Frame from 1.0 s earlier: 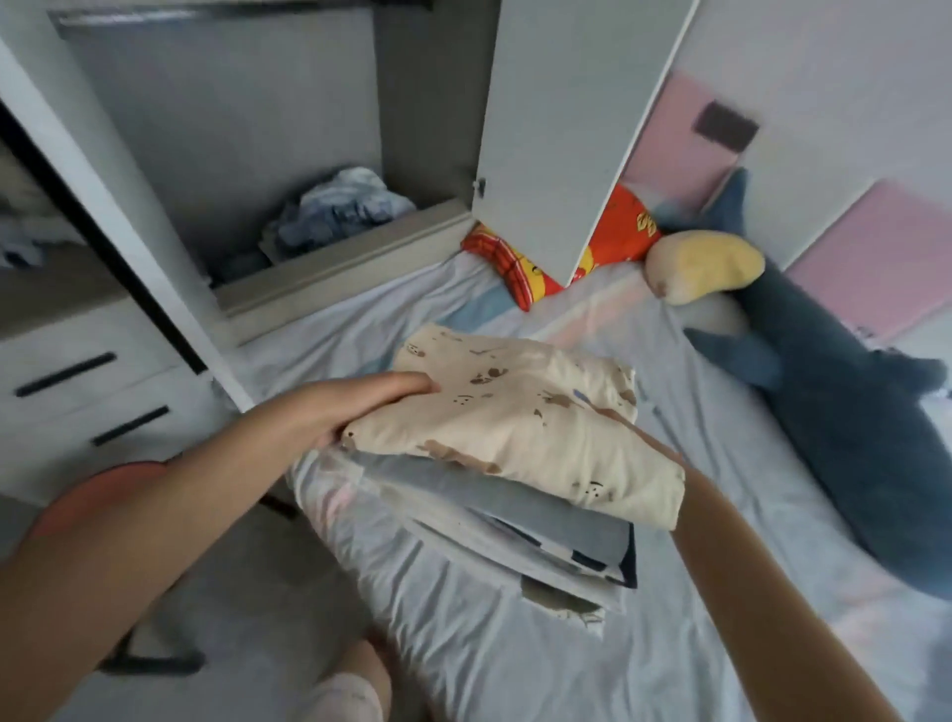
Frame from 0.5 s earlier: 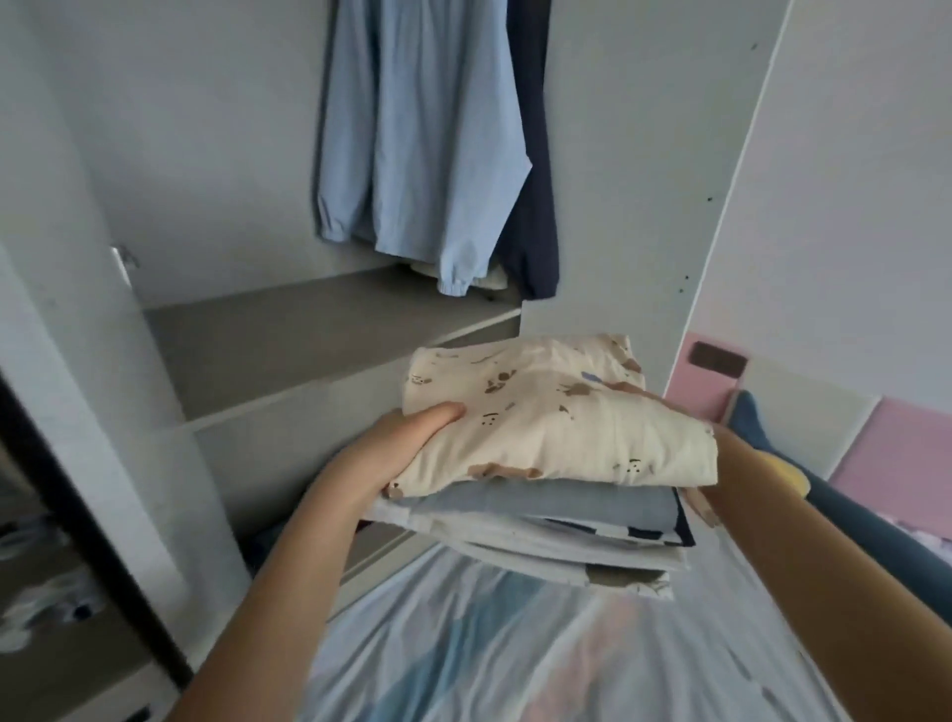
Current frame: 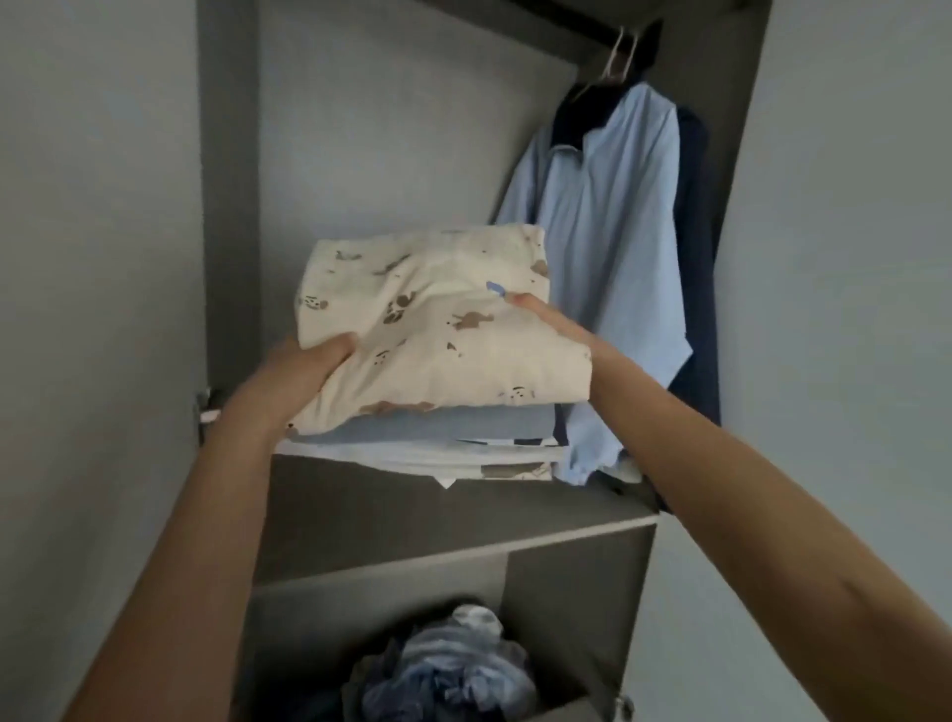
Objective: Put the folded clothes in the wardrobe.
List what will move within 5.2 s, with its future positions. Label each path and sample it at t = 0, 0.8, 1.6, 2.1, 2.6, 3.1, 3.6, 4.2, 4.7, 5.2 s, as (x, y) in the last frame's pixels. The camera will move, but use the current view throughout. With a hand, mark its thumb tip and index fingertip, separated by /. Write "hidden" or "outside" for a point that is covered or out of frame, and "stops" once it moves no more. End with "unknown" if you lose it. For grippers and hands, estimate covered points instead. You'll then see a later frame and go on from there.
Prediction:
stack of folded clothes: (428, 350) (327, 417) (318, 413) (336, 432) stops
white wardrobe door with black handle: (826, 372) (826, 372) (826, 372) (826, 372) (823, 409) (770, 428) (639, 380) (615, 394) (598, 453) (598, 453)
white wardrobe door with black handle: (97, 357) (97, 357) (97, 357) (97, 357) (97, 357) (97, 357) (97, 357) (97, 357) (97, 357) (17, 674)
left hand: (358, 332)/(339, 344) (307, 431)/(308, 411) (296, 444)/(291, 411) (587, 464)/(600, 467) (778, 509)/(792, 511) (775, 492)/(751, 411) (526, 406)/(515, 371) (513, 399)/(501, 368) (386, 575)/(401, 547) outside
right hand: (501, 297)/(485, 297) (317, 461)/(354, 410) (348, 461)/(346, 407) (651, 457)/(637, 400) (891, 512)/(920, 506) (746, 522)/(745, 537) (521, 446)/(525, 441) (510, 437)/(516, 435) (444, 531)/(435, 530) outside

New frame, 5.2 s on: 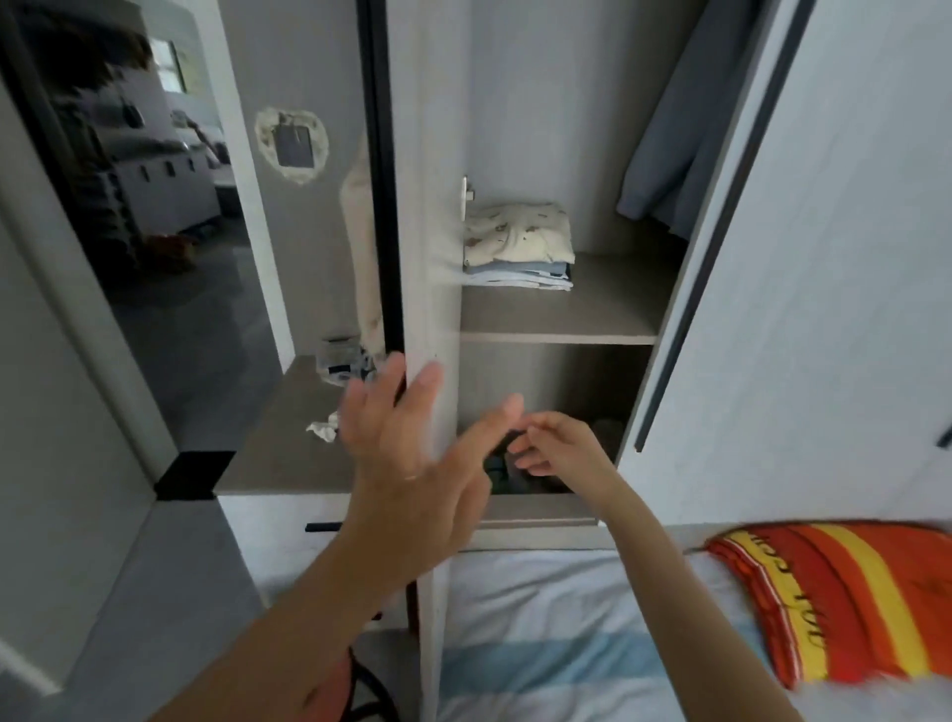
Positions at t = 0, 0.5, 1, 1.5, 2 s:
white wardrobe door with black handle: (796, 268) (796, 268) (796, 268) (842, 209) (849, 190)
white wardrobe door with black handle: (424, 313) (544, 301) (539, 254) (504, 213) (495, 201)
left hand: (471, 435)/(495, 389) (546, 406)/(558, 337) (722, 322)/(729, 296) (701, 261)/(690, 252) (693, 277)/(675, 257)
right hand: (528, 430)/(513, 433) (602, 389)/(572, 388) (712, 354)/(715, 335) (682, 311)/(676, 322) (679, 342)/(667, 333)

